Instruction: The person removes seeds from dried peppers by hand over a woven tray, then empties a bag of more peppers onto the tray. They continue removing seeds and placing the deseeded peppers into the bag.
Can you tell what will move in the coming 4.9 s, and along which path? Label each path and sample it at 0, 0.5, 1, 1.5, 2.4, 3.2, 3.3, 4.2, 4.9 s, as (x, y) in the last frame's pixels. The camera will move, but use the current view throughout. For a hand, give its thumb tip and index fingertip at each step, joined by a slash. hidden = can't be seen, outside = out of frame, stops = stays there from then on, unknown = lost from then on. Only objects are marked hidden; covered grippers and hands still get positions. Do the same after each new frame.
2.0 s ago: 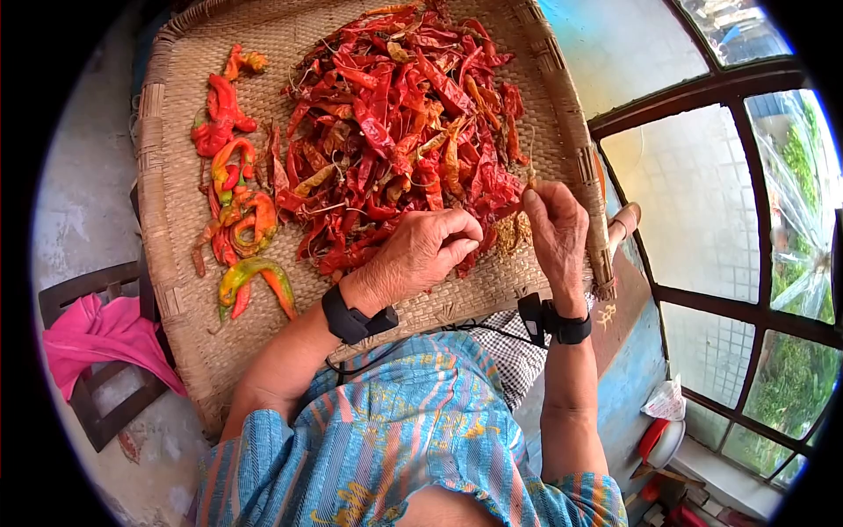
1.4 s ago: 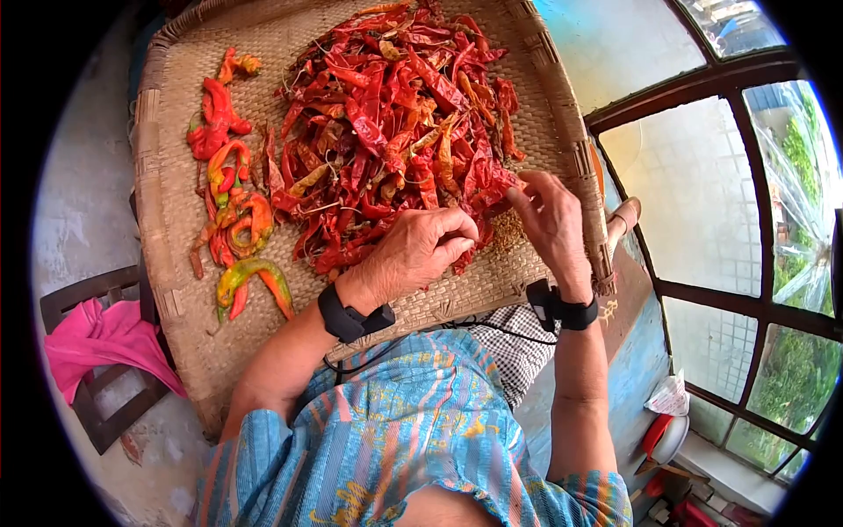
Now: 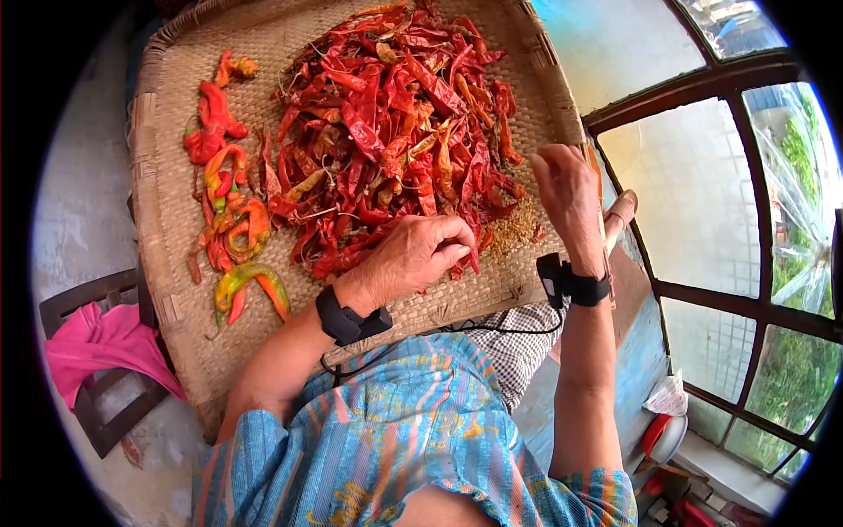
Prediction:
slender orange-red dried pepper: (507, 142) (530, 140) (480, 197) (592, 213) hidden hidden hidden hidden hidden
right hand: (532, 158)/(542, 151) (525, 162)/(525, 165) (480, 231)/(476, 220) (567, 200)/(560, 203) (514, 201)/(516, 186) (615, 170)/(623, 159) (602, 171)/(608, 151) (601, 161)/(606, 158) (612, 163)/(615, 168)

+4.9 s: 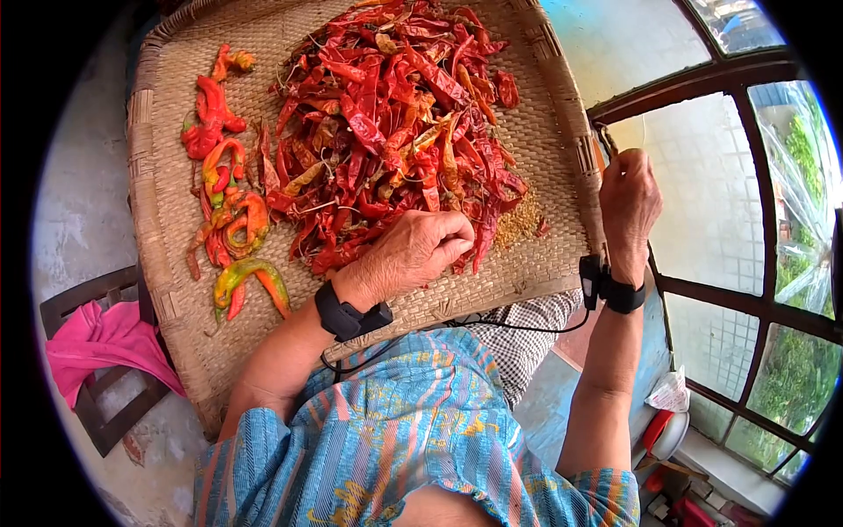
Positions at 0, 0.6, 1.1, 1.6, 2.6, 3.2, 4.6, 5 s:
thin red dried pepper: hidden (510, 152) (629, 140) hidden hidden hidden hidden hidden
left hand: (467, 241)/(466, 235) (467, 239)/(466, 233) (466, 242)/(466, 234) (466, 241)/(462, 235) (469, 231)/(476, 220) (469, 227)/(471, 221) (476, 267)/(469, 261) (473, 265)/(466, 258)
right hand: (618, 156)/(621, 162) (508, 176)/(518, 174) (619, 154)/(625, 156) (497, 148)/(504, 148) (602, 194)/(603, 195) (483, 232)/(498, 227) (629, 161)/(633, 159) (477, 170)/(487, 159)

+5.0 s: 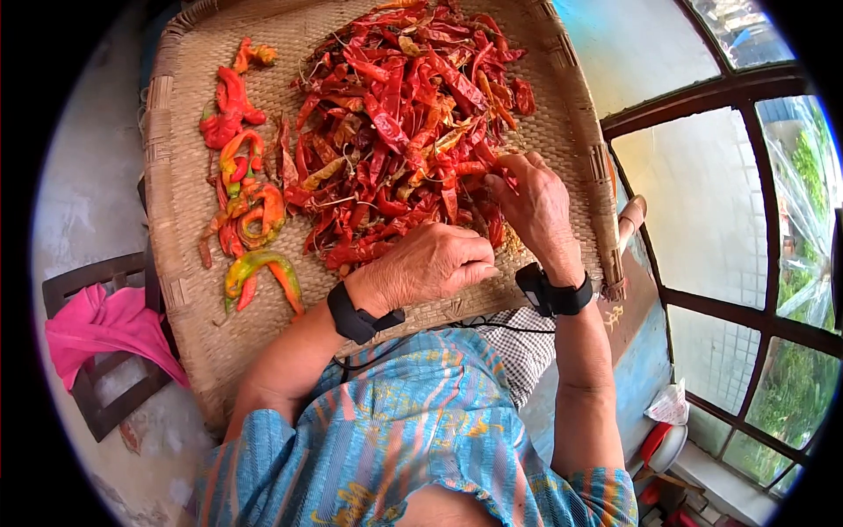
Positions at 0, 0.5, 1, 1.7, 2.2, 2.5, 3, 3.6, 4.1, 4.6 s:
pointed red dried pepper: hidden hidden hidden hidden hidden hidden hidden hidden (494, 205) (461, 172)
left hand: (487, 266)/(480, 259) (488, 262)/(479, 256) (487, 262)/(478, 256) (486, 260)/(477, 254) (486, 258)/(470, 255) (486, 252)/(481, 243) (446, 190)/(455, 181) (449, 193)/(455, 189) (496, 214)/(494, 203) (471, 186)/(477, 177)
right hand: (493, 174)/(503, 164) (546, 212)/(542, 208) (559, 160)/(563, 150) (624, 155)/(630, 151) outside outside outside outside/(728, 522) outside/(729, 526) (717, 526)/(735, 522)

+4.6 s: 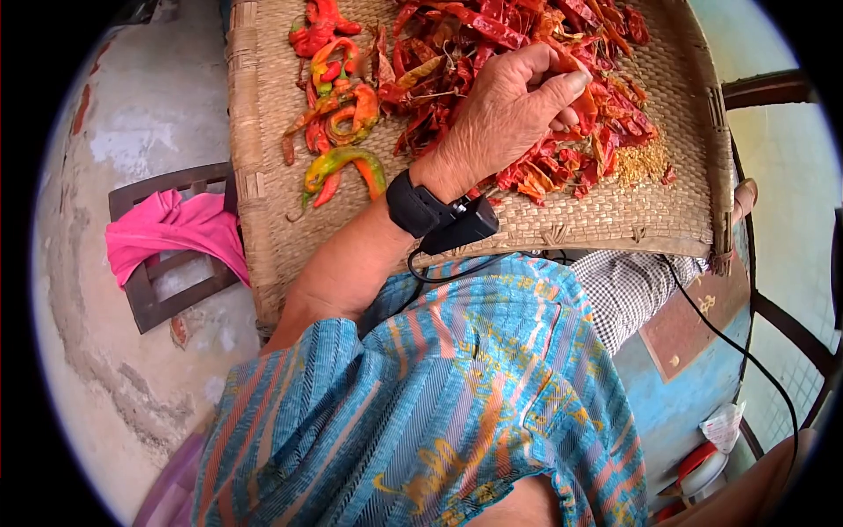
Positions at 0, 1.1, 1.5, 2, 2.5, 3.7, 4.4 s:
pointed red dried pepper: (570, 69) (605, 133) (684, 142) (746, 159) hidden hidden hidden
left hand: (582, 81)/(589, 79) (615, 102)/(617, 106) (606, 122)/(617, 106) (592, 149)/(608, 142) (595, 86)/(595, 75) (606, 133)/(608, 123) (643, 107)/(656, 96)

